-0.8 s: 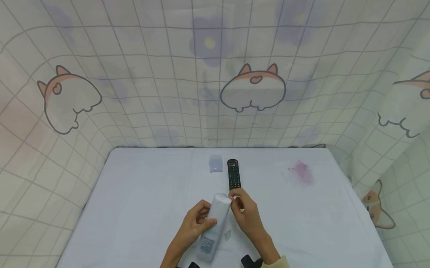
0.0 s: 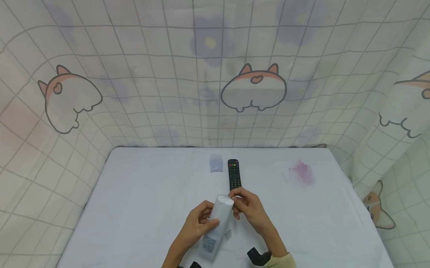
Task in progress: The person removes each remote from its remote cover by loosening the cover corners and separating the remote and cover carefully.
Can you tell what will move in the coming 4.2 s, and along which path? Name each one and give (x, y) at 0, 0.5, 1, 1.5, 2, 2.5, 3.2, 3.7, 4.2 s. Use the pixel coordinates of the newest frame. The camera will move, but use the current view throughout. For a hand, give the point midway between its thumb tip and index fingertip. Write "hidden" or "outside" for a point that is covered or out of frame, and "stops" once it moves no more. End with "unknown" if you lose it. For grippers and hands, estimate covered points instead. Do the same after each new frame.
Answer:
white remote control: (216, 227) (219, 217) (220, 208) (222, 206) (221, 204) (221, 205) stops
translucent silicone remote cover: (216, 227) (219, 217) (220, 208) (222, 206) (221, 204) (221, 205) stops
left hand: (219, 210) (221, 205) (222, 198) (226, 195) (223, 194) (223, 195) (225, 202) stops
right hand: (229, 196) (230, 190) (229, 191) (229, 189) (224, 185) (223, 185) (223, 187) (225, 186) (224, 190)

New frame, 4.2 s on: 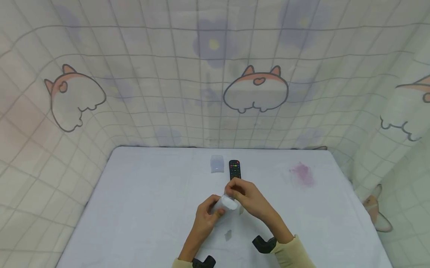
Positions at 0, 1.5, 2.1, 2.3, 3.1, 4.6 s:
translucent silicone remote cover: (224, 206) (225, 202) (225, 203) (225, 203) (227, 204) (216, 206)
left hand: (226, 202) (226, 195) (223, 196) (224, 196) (224, 194) (210, 192)

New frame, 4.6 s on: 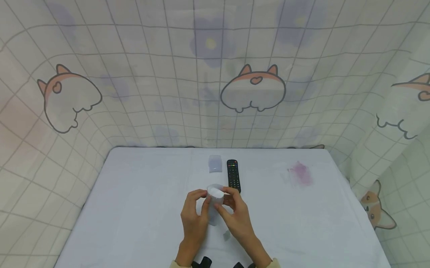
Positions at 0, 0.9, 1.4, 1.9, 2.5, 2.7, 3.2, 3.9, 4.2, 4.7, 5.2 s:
right hand: (217, 195) (217, 195) (218, 197) (219, 199) (222, 197) (222, 195) (224, 190) (224, 188) (224, 189) (224, 193) (224, 196)

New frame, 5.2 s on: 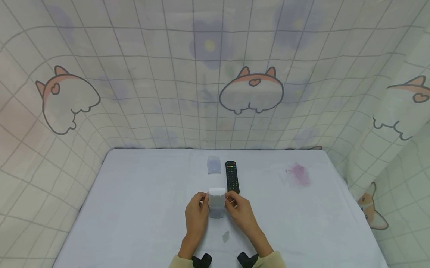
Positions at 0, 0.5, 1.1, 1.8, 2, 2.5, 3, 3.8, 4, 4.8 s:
white remote control: (216, 202) (216, 201) (217, 201) (216, 207) (216, 207) (217, 207) (218, 207) (218, 212) (218, 213) (209, 203)
left hand: (209, 194) (209, 196) (209, 198) (208, 203) (208, 204) (208, 204) (208, 204) (220, 210) (223, 210) (213, 200)
right hand: (223, 197) (223, 199) (224, 201) (223, 206) (222, 206) (222, 206) (223, 207) (222, 208) (223, 208) (225, 200)

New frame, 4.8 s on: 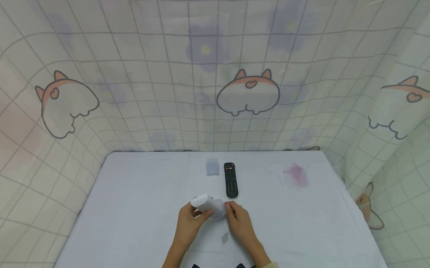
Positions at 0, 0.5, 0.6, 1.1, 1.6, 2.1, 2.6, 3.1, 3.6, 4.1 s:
white remote control: (208, 205) (201, 200) (201, 201) (204, 200) (209, 201) (215, 204) (218, 213) (214, 211) (218, 212) (222, 213)
translucent silicone remote cover: (219, 209) (216, 203) (216, 202) (220, 198) (228, 192) (231, 189) (225, 193) (220, 190) (224, 192) (228, 191)
left hand: (211, 201) (201, 196) (200, 195) (199, 195) (203, 201) (210, 209) (218, 210) (214, 207) (218, 208) (220, 210)
right hand: (224, 201) (225, 197) (225, 197) (228, 191) (233, 183) (235, 179) (230, 181) (230, 184) (230, 184) (235, 185)

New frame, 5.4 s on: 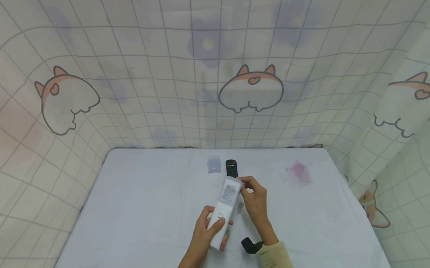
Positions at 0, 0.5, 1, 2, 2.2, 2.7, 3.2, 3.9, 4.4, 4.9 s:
white remote control: (224, 212) (224, 213) (220, 210) (221, 210) (223, 208) (225, 208) (223, 207) (216, 204) (216, 203) (219, 203)
left hand: (222, 211) (221, 211) (219, 211) (220, 210) (222, 209) (224, 208) (220, 207) (213, 203) stops
right hand: (237, 180) (235, 183) (238, 183) (240, 189) (242, 188) (243, 185) (242, 186) (239, 186) (235, 190) (239, 188)

